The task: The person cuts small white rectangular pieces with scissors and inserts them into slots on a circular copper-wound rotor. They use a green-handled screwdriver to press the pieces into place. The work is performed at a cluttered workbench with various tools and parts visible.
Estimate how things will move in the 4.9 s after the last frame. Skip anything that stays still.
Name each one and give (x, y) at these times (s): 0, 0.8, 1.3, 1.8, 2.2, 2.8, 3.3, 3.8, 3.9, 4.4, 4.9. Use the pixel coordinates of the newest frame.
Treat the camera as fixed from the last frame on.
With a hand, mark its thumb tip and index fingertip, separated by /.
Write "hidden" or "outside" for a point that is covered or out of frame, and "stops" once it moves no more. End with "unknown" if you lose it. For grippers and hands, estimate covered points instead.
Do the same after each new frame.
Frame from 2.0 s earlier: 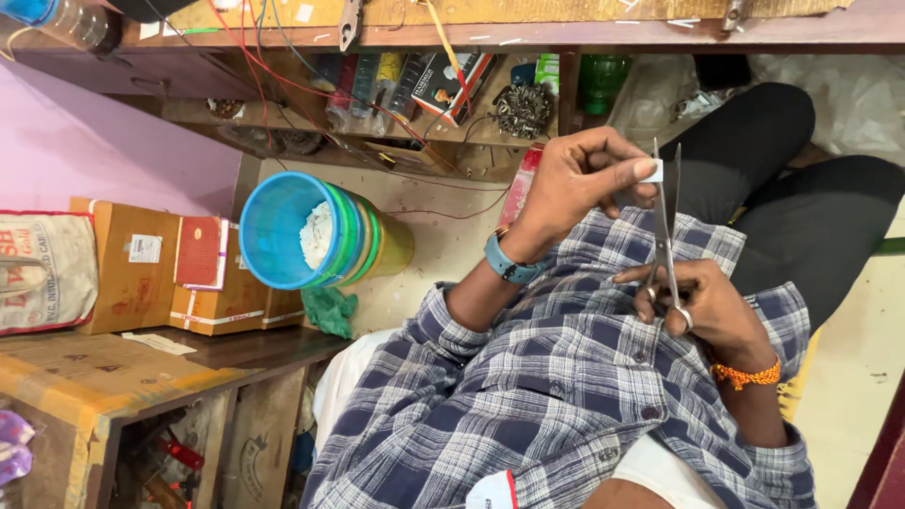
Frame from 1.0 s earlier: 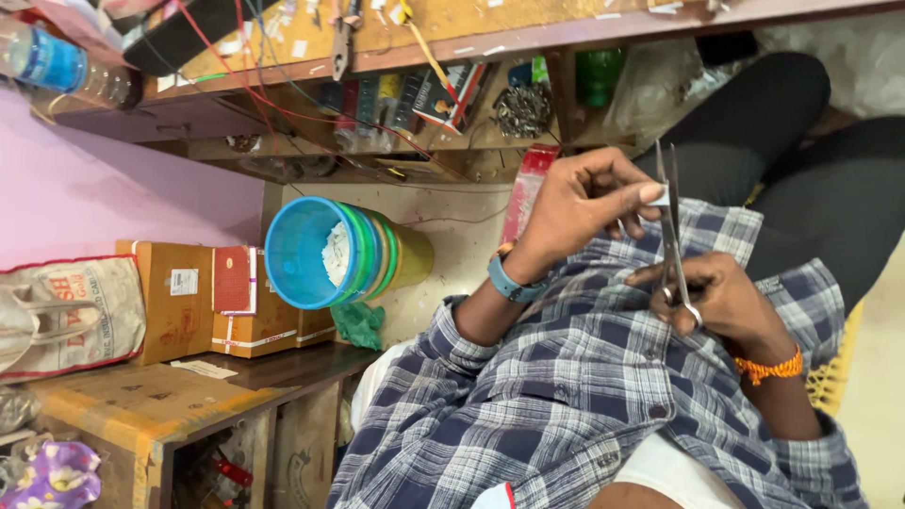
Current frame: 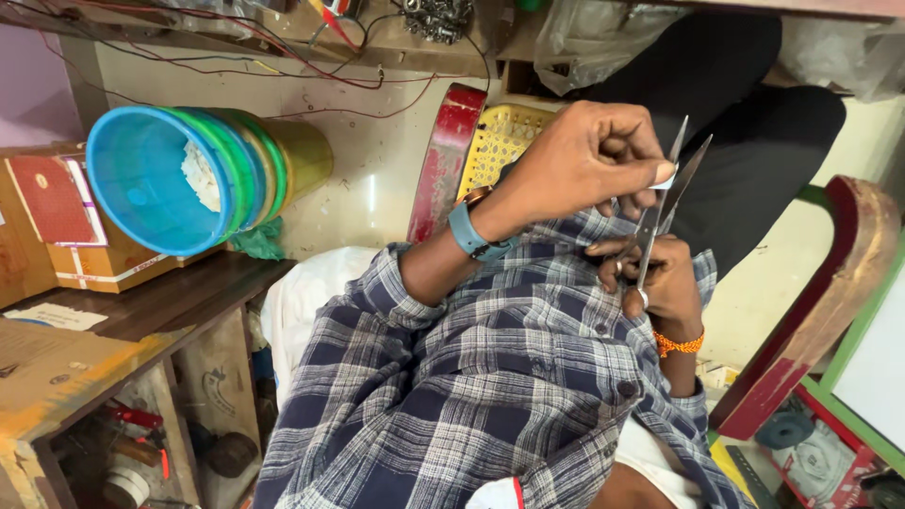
metal scissors: (656, 219) (685, 210) outside outside stops
small white paper piece: (663, 180) (678, 177) (666, 159) (652, 176) (681, 138) (733, 157) (760, 138) (767, 107) (746, 101) (737, 109) (721, 101)
left hand: (667, 167)/(652, 172) (683, 160)/(667, 166) (663, 145)/(659, 154) (647, 164)/(656, 145) (673, 127)/(679, 122) (721, 156)/(731, 147) (738, 142)/(750, 125) (727, 127)/(751, 101) (714, 116)/(734, 86) (724, 116)/(734, 87) (688, 127)/(704, 100)
right hand: (635, 308)/(599, 253) (638, 301)/(601, 259) (788, 238)/(801, 189) outside (691, 163)/(706, 123) (738, 162)/(763, 148) (764, 150)/(795, 144) (774, 105)/(790, 96) (755, 94)/(769, 82) (761, 102)/(764, 95) (724, 100)/(752, 86)

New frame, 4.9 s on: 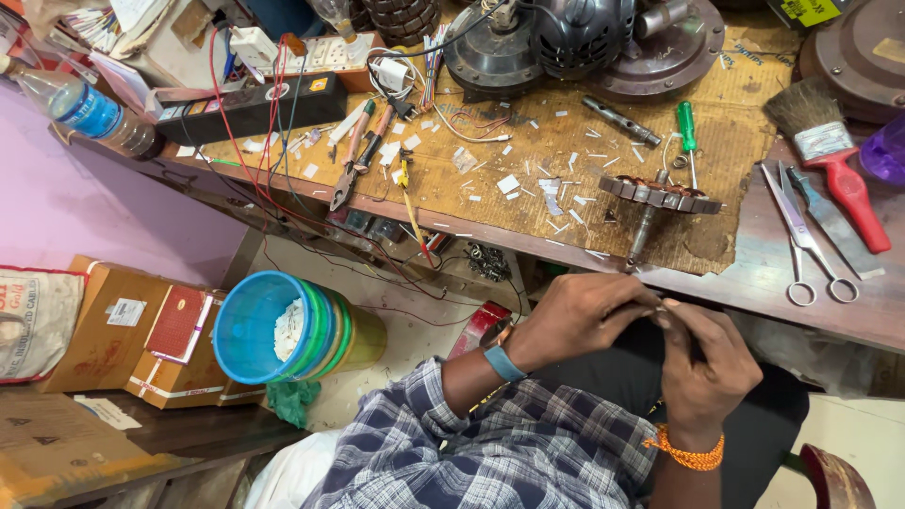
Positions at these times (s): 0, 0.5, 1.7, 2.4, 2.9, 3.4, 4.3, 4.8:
small white paper piece: (660, 307) (653, 325) (640, 303) (712, 312) (762, 318) (709, 243) (673, 233) (681, 218)
copper-wound rotor with shaft: (659, 195) (659, 195) (659, 195) (659, 195) (659, 195) (679, 196) (655, 192) (658, 201)
left hand: (643, 316)/(649, 302) (640, 323)/(645, 317) (628, 305)/(630, 288) (636, 330)/(637, 311) (664, 231)/(715, 192) (664, 217)/(694, 135) (652, 212)/(674, 179) (659, 220)/(676, 182)
right hand: (665, 309)/(677, 304) (651, 325)/(672, 329) (641, 306)/(655, 295) (651, 330)/(657, 331) (759, 317)/(763, 325) (715, 239)/(728, 245) (678, 224)/(695, 231) (692, 222)/(693, 220)

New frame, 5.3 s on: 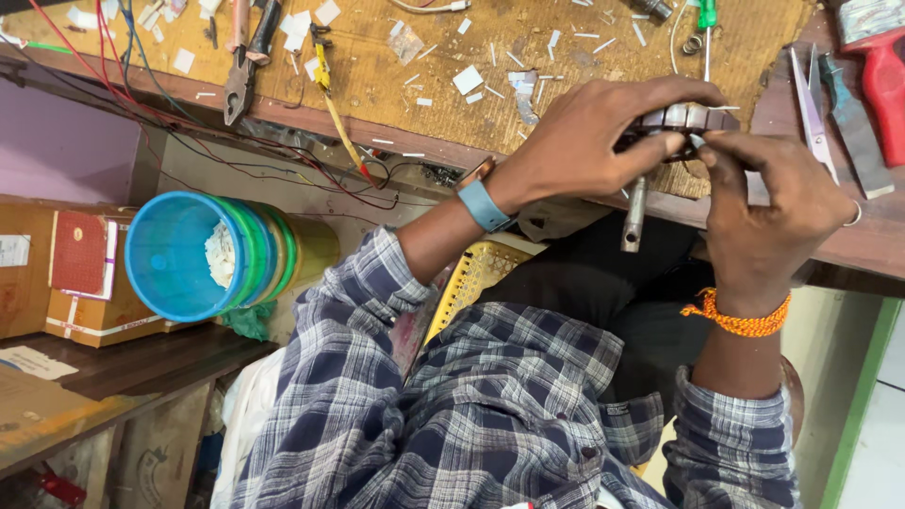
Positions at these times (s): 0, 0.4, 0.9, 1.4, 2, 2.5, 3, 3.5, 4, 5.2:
small white paper piece: (696, 141) (695, 130) (700, 135) (698, 130) (674, 130) (661, 147) (648, 163) (650, 186) hidden hidden
copper-wound rotor with shaft: (679, 124) (685, 113) (696, 118) (686, 113) (657, 118) (654, 126) (634, 150) (642, 169) (641, 182) (657, 153)
left hand: (680, 150)/(717, 86) (670, 134)/(677, 98) (675, 148)/(685, 102) (682, 143)/(685, 98) (666, 148)/(683, 91) (656, 157)/(682, 107) (640, 186)/(661, 116) (640, 199)/(629, 144) (635, 215)/(633, 165) (633, 219)/(626, 173)
right hand: (723, 148)/(722, 142) (732, 152)/(722, 144) (733, 142)/(721, 147) (733, 147)/(711, 144) (690, 137)/(684, 139) (689, 153)/(682, 148) (656, 171)/(681, 123) (647, 184)/(673, 146) (663, 203)/(671, 159) (683, 190)/(706, 151)

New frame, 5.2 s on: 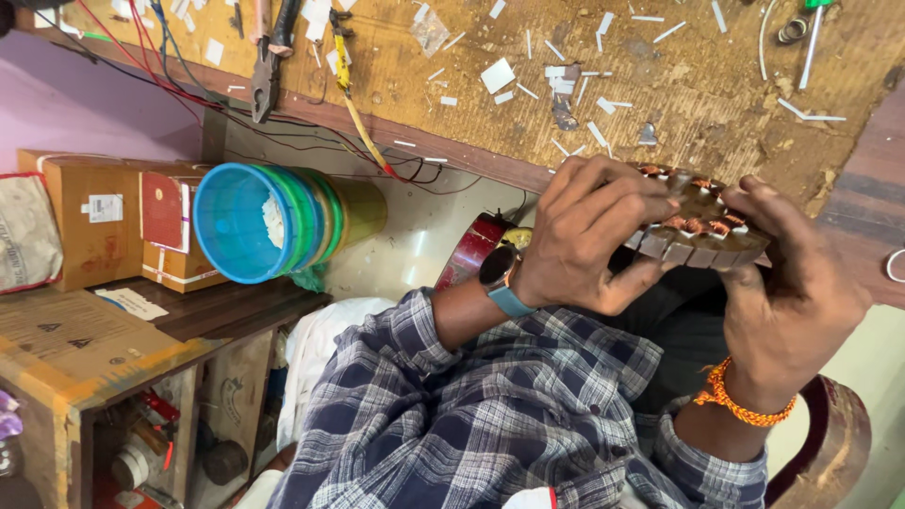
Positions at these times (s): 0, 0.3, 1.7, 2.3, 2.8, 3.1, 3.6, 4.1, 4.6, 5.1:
copper-wound rotor with shaft: (689, 219) (687, 219) (750, 119) (741, 116) (710, 122) (699, 121) (713, 128) (707, 121) (697, 119) (682, 122)
green-handled screwdriver: (817, 14) (817, 14) outside (801, 226) (902, 246) (876, 205) (849, 201) (818, 186) (812, 146) (819, 173)
left hand: (664, 263)/(661, 208) (660, 265)/(658, 205) (701, 149)/(762, 92) (686, 142)/(739, 96) (657, 151)/(699, 108) (684, 185)/(707, 107) (691, 184)/(700, 129) (690, 179)/(694, 121) (678, 180)/(678, 125) (658, 181)/(678, 117)
right hand: (725, 247)/(764, 193) (723, 235)/(740, 208) outside (763, 206)/(800, 205) outside (884, 232)/outside (857, 220)/(884, 218) (784, 189)/(832, 182) (814, 169)/(867, 153) (814, 187)/(854, 181)

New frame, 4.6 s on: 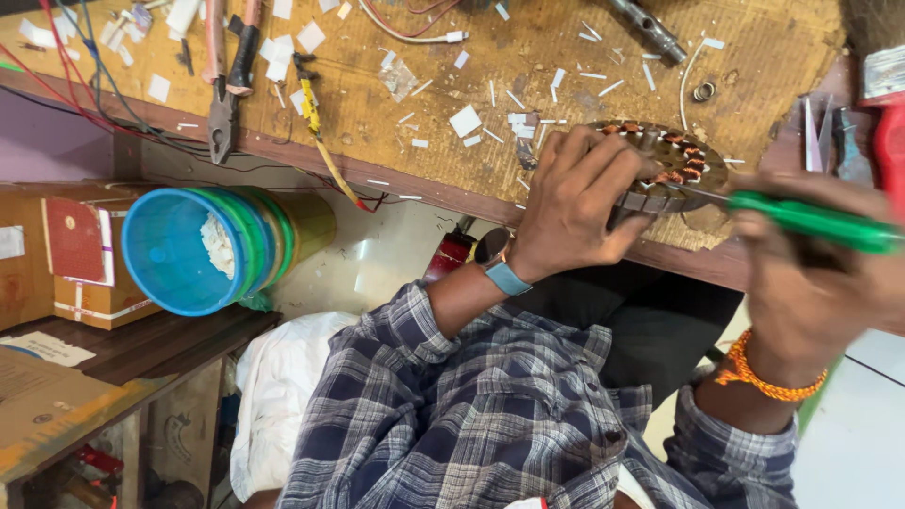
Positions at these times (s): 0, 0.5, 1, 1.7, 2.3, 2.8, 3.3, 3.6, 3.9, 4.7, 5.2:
copper-wound rotor with shaft: (660, 167) (648, 170) (643, 171) (653, 170) (661, 167) (648, 187) (626, 156) (656, 173) (674, 192) (633, 223) (648, 203)
green-handled screwdriver: (764, 206) (770, 227) (747, 212) (771, 208) (827, 334) (832, 306) (789, 357) (797, 253) (796, 88) (751, 118) (770, 111)
left hand: (645, 218)/(646, 173) (627, 218)/(646, 168) (627, 216)/(656, 183) (624, 217)/(652, 174) (661, 228)/(684, 146) (657, 165)/(683, 156) (599, 170)/(610, 133) (645, 199)/(632, 155) (667, 220)/(666, 169) (632, 253)/(651, 204) (632, 234)/(641, 156)
right hand: (764, 222)/(803, 208) (763, 235)/(792, 227) (724, 214)/(760, 199) (766, 205)/(798, 188) (849, 354)/(835, 342) (844, 387)/(823, 368) (797, 363)/(782, 332) (800, 273)/(788, 261) (791, 134)/(775, 106) (742, 167)/(735, 155) (766, 161)/(825, 114)

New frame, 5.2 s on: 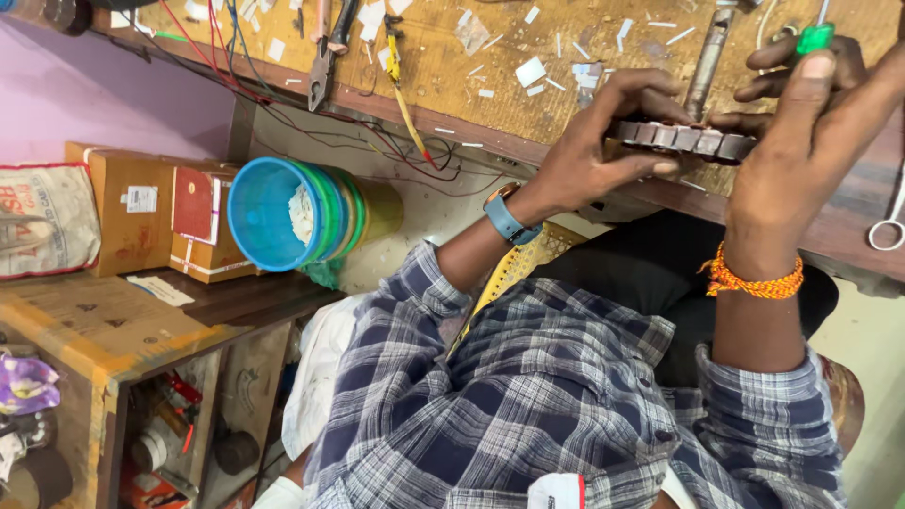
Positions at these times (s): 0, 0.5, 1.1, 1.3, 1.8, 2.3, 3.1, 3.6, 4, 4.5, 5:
copper-wound rotor with shaft: (687, 140) (691, 145) (696, 148) (698, 148) (713, 123) (713, 135) (727, 133) (712, 136) (715, 114) (734, 114) (726, 149)
green-handled screwdriver: (816, 38) (828, 43) (828, 54) (824, 53) (865, 206) (753, 177) (752, 166) (781, 157) (797, 165) (823, 179) (740, 259)
left hand: (670, 172)/(680, 87) (683, 170)/(697, 113) (688, 168)/(694, 126) (689, 172)/(695, 123) (700, 149)/(704, 95) (703, 162)/(725, 107) (713, 162)/(738, 106) (701, 163)/(738, 110) (706, 140)/(730, 70) (714, 140)/(738, 77) (702, 188)/(714, 135)
right hand: (812, 89)/(876, 36) (820, 96)/(890, 48) (823, 99)/(892, 38) (821, 104)/(881, 43) (886, 182)/(861, 176) (762, 210)/(772, 186) (767, 209)/(767, 172) (797, 178)/(793, 152) (814, 196)/(830, 155) (808, 186)/(817, 149) (719, 246)/(742, 225)

